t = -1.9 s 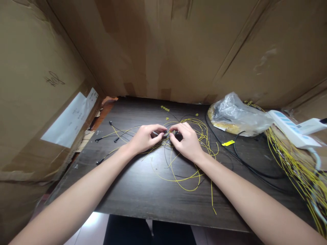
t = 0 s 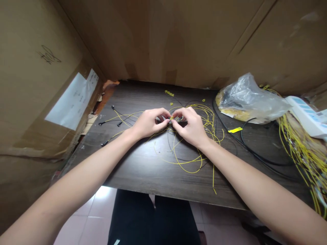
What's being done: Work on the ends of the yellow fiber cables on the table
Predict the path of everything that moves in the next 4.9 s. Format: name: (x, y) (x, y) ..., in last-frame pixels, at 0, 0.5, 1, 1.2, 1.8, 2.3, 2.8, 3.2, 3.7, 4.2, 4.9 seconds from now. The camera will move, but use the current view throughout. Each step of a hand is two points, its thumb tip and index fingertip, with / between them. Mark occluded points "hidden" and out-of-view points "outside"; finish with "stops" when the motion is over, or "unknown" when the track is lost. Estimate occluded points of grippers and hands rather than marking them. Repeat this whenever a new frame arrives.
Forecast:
right hand: (173, 120)/(172, 119) (172, 119)/(170, 120) (171, 119)/(171, 121) (173, 117)/(173, 125) (173, 116)/(174, 124) (172, 117)/(173, 125) (172, 118)/(173, 124) (172, 117)/(175, 126) (172, 118)/(173, 123) stops

